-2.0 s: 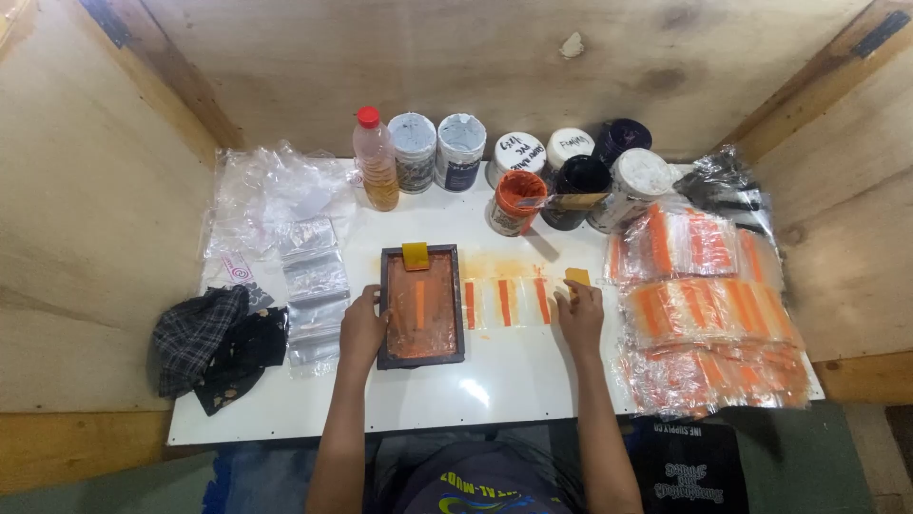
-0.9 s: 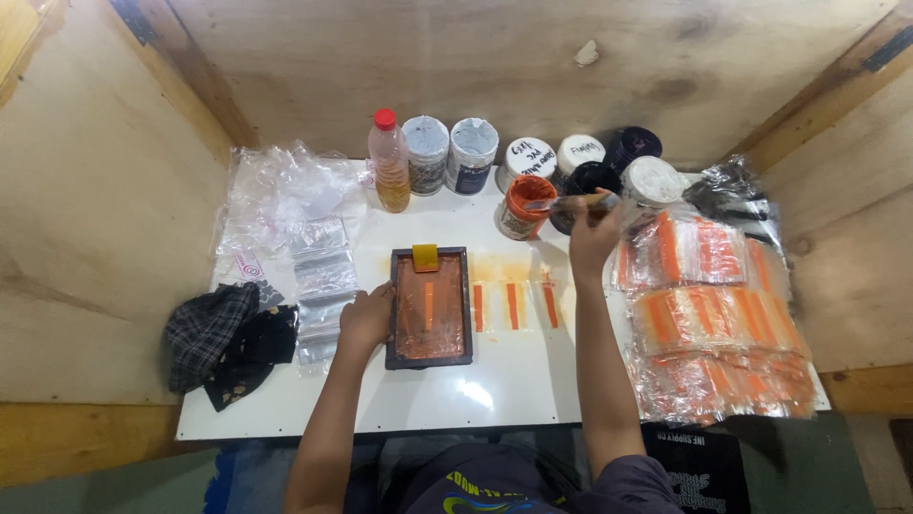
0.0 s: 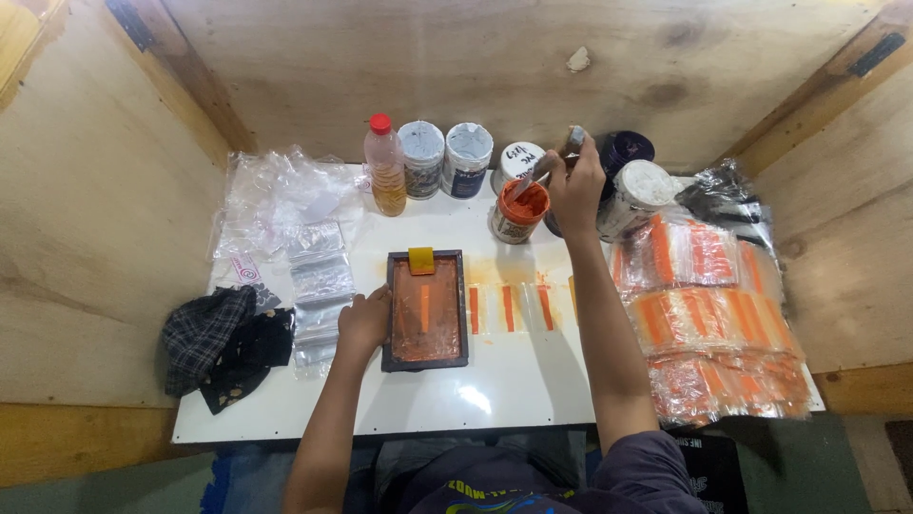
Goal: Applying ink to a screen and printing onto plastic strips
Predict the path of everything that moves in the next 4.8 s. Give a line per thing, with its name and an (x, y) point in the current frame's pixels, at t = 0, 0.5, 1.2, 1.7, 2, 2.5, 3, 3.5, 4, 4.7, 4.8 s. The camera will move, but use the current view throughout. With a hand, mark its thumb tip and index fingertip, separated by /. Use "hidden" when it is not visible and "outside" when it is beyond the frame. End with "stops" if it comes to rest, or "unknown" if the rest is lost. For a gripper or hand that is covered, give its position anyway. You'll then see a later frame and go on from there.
wooden-handled ink spatula: (544, 166) (554, 167) (596, 188) (618, 212) (612, 219) (604, 223) (594, 226) (588, 228) (592, 226) (536, 258) (520, 269)
right hand: (552, 147)/(573, 131) (568, 153)/(591, 135) (635, 183)/(654, 177) (676, 231)/(694, 233) (672, 248)/(673, 252) (664, 250)/(661, 259) (652, 255)/(652, 267) (648, 259)/(640, 268) (653, 261)/(642, 268) (604, 273)/(595, 278) (586, 272)/(580, 279)

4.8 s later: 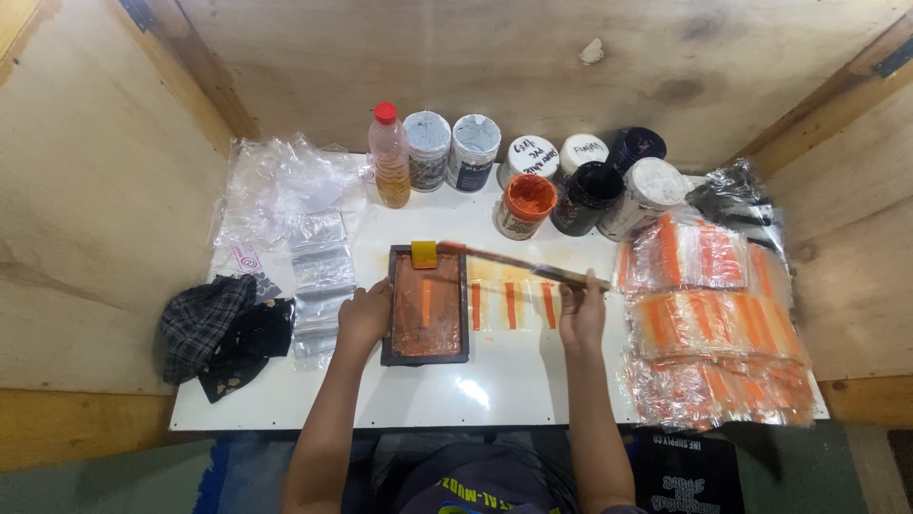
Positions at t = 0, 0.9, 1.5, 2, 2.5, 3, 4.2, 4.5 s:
wooden-handled ink spatula: (525, 266) (494, 280) (495, 291) (519, 279) (535, 271) (612, 233) (578, 203) (578, 203)
right hand: (593, 271)/(586, 278) (538, 275)/(550, 272) (536, 292)/(550, 286) (586, 282)/(596, 281) (609, 283)/(609, 287) (681, 267)/(678, 276) (433, 256)/(425, 239) (430, 263)/(422, 249)

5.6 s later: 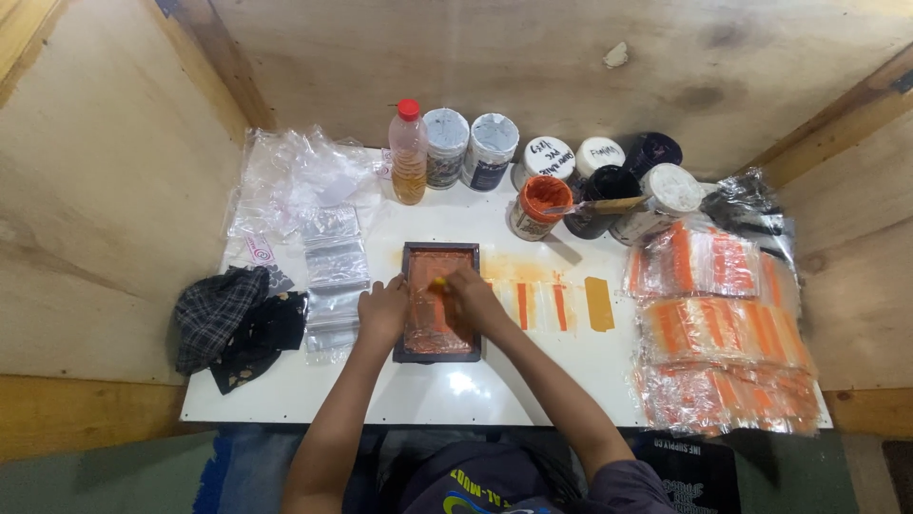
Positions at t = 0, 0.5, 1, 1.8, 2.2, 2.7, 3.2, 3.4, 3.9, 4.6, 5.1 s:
small yellow squeegee: (438, 284) (433, 281) (434, 319) (424, 310) (436, 302) (443, 275) (441, 323) (442, 272) (433, 282) (438, 264) (422, 292)
right hand: (441, 296)/(438, 289) (438, 297)/(433, 285) (437, 331)/(434, 323) (426, 321)/(428, 315) (441, 314)/(437, 311) (441, 284)/(447, 276) (443, 335)/(440, 324) (449, 280)/(442, 273) (434, 294)/(433, 285) (444, 277)/(441, 267) (423, 302)/(424, 295)

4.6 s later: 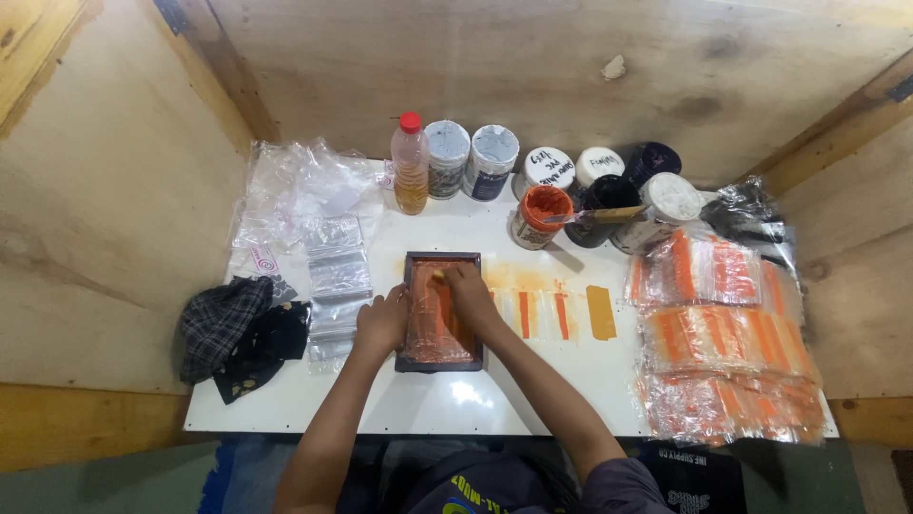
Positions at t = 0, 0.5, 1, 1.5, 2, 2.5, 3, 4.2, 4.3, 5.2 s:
small yellow squeegee: (439, 274) (424, 302) (441, 297) (442, 296) (447, 317) (436, 274) (434, 340) (448, 329) (444, 307) (434, 332)
left hand: (394, 353)/(404, 299) (394, 345)/(405, 299) (396, 349)/(405, 299) (393, 351)/(405, 299) (395, 352)/(406, 300) (409, 341)/(406, 300) (408, 345)/(407, 299) (396, 351)/(406, 300) (400, 349)/(407, 299) (407, 344)/(407, 297)
right hand: (446, 287)/(443, 277) (425, 312)/(426, 305) (447, 307)/(441, 301) (446, 305)/(444, 298) (450, 332)/(446, 318) (442, 278)/(438, 273) (441, 348)/(438, 339) (452, 341)/(448, 331) (446, 322)/(443, 306) (440, 342)/(437, 333)

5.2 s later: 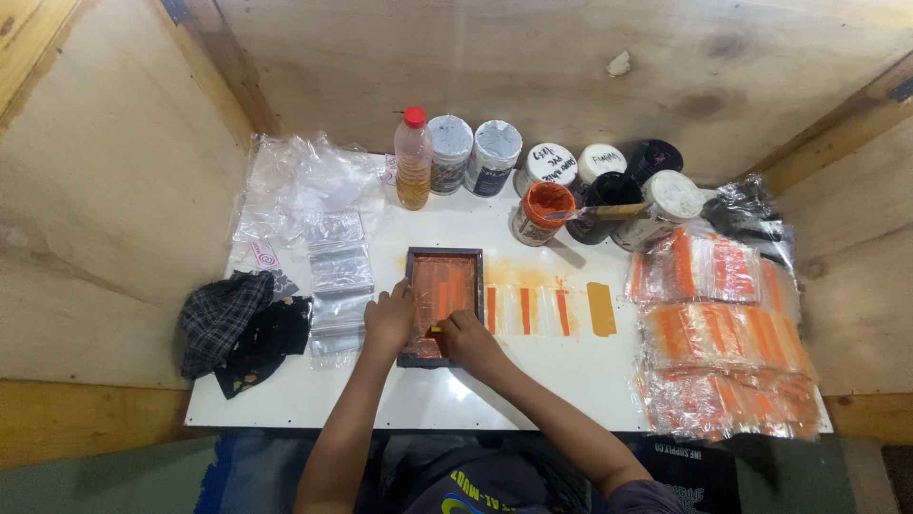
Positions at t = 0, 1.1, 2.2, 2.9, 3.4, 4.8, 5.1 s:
small yellow squeegee: (435, 328) (424, 319) (439, 319) (436, 258) (434, 316) (449, 330) (449, 279)
left hand: (408, 340)/(407, 294) (402, 339)/(407, 294) (403, 343)/(407, 294) (400, 343)/(406, 293) (406, 337)/(408, 292) (404, 342)/(407, 293) (416, 318)/(406, 292)
right hand: (440, 339)/(438, 329) (430, 335)/(424, 321) (448, 336)/(442, 317) (444, 263)/(441, 258) (440, 330)/(434, 318) (451, 337)/(454, 329) (452, 285)/(452, 278)

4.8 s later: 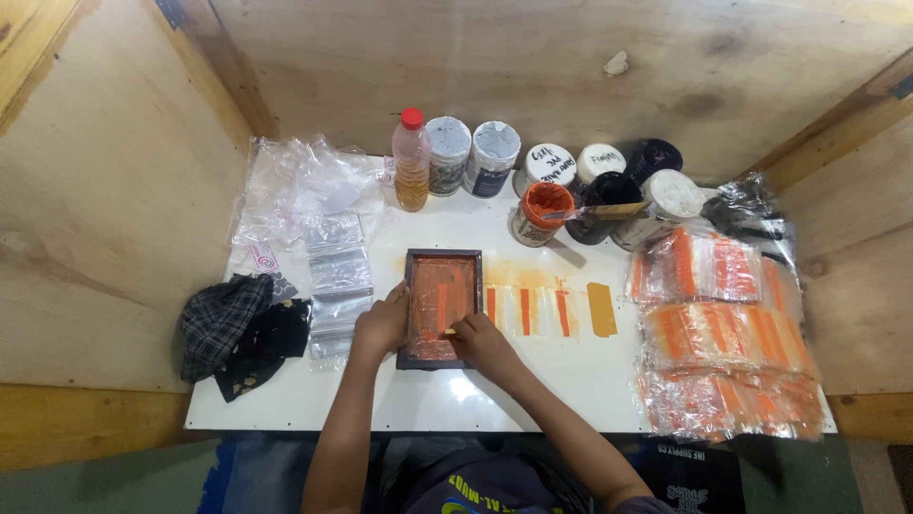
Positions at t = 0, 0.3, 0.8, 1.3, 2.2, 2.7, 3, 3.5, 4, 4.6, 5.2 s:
small yellow squeegee: (448, 333) (447, 282) (434, 279) (435, 341) (424, 302) (444, 302) (435, 261) (435, 315) (446, 287) (427, 297) (450, 274)
left hand: (403, 345)/(405, 296) (414, 320)/(404, 295) (408, 306)/(406, 293) stops
right hand: (450, 340)/(452, 331) (450, 288)/(450, 280) (433, 286)/(435, 280) (442, 350)/(440, 340) (433, 313)/(426, 301) (445, 319)/(442, 306) (444, 268)/(446, 262) (440, 327)/(440, 321) (443, 298)/(443, 293) (434, 310)/(428, 294) (463, 288)/(455, 274)

